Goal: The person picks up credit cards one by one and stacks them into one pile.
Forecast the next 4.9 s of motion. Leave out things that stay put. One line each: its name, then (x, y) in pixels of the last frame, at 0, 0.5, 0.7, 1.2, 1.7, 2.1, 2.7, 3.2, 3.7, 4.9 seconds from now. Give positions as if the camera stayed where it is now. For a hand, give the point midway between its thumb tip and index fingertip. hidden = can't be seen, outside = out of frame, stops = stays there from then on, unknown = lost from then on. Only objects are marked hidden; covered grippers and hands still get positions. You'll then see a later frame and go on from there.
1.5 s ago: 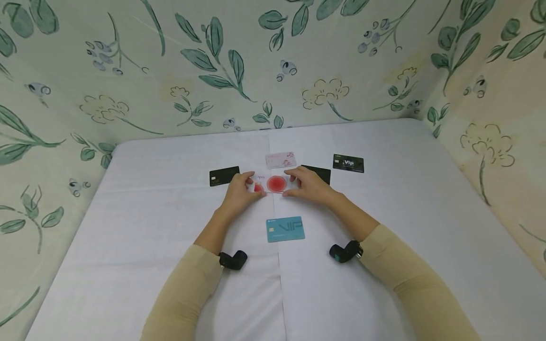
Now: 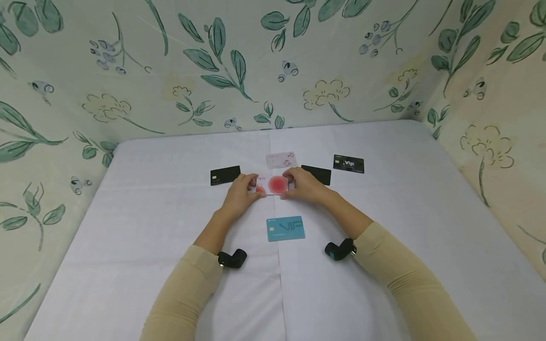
white card with red circles: (272, 186) (272, 188) (273, 189) (275, 191) (278, 195) (281, 201) (282, 211) (284, 219) (285, 223) (285, 228)
left hand: (266, 185) (266, 188) (266, 190) (268, 192) (271, 197) (273, 203) (273, 215) (274, 223) (275, 228) (275, 232)
right hand: (285, 186) (286, 188) (287, 189) (290, 192) (295, 196) (298, 202) (300, 213) (301, 221) (302, 226) (301, 230)

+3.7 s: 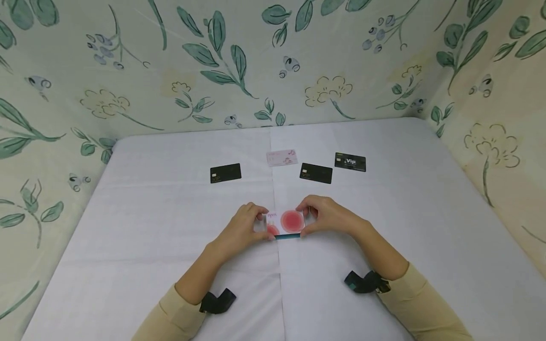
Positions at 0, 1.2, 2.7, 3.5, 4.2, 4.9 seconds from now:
left hand: (275, 227) (276, 231) (263, 213) (242, 194) (223, 182) (215, 173)
right hand: (303, 225) (302, 229) (299, 210) (285, 190) (270, 172) (248, 165)

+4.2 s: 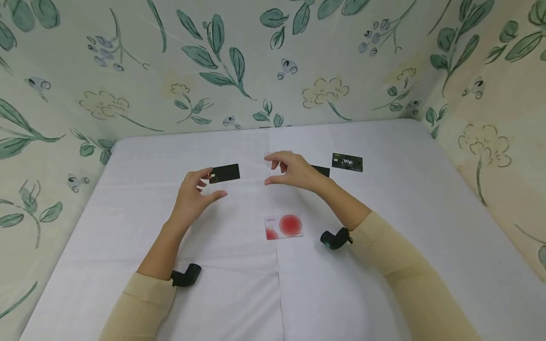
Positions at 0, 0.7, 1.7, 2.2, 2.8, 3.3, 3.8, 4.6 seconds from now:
left hand: (222, 182) (214, 173) (214, 173) (215, 175) (214, 175) (213, 173) (215, 174) (224, 177)
right hand: (269, 171) (246, 165) (239, 170) (239, 171) (240, 172) (237, 171) (237, 170) (248, 174)

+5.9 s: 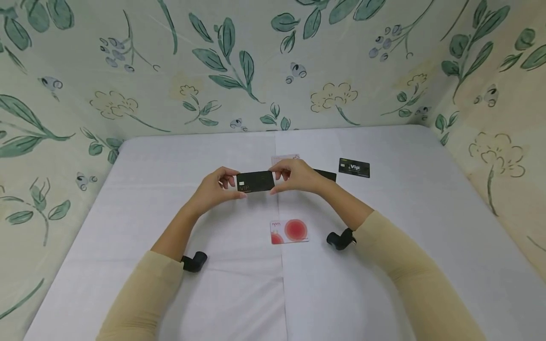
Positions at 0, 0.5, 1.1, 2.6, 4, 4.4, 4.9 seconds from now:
black chip card: (255, 181) (263, 187) (278, 197) (290, 219) (290, 229) stops
left hand: (246, 185) (254, 191) (266, 202) (278, 225) (278, 234) stops
right hand: (274, 182) (284, 189) (299, 198) (310, 222) (308, 233) stops

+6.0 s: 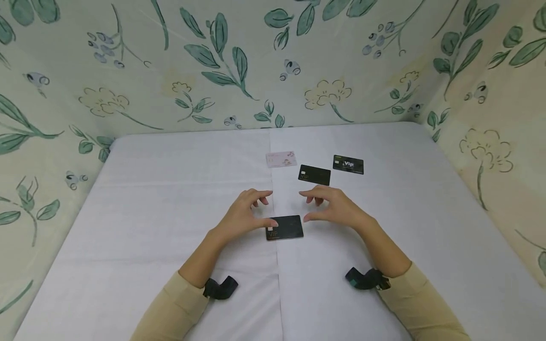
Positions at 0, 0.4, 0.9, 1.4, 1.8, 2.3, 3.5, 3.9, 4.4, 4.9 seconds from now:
left hand: (279, 209) (284, 197) (289, 183) (293, 170) (301, 164) (310, 164) (311, 173) stops
right hand: (307, 208) (314, 195) (323, 180) (329, 172) (334, 171) (333, 173) stops

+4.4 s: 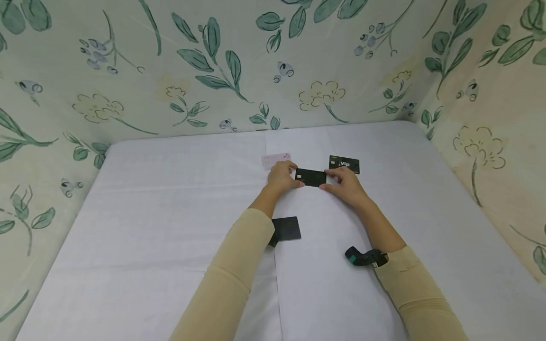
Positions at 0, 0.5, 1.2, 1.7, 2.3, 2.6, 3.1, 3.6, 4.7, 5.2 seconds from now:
black chip card: (311, 177) (311, 177) (311, 179) (308, 177) (301, 177) (296, 180) (288, 186) (283, 194) (281, 220) (282, 222)
left hand: (305, 176) (305, 174) (304, 178) (301, 177) (292, 178) (288, 182) (279, 189) (273, 198) (271, 225) (271, 228)
right hand: (328, 179) (329, 177) (327, 180) (324, 181) (317, 181) (313, 183) (306, 189) (302, 197) (301, 222) (302, 225)

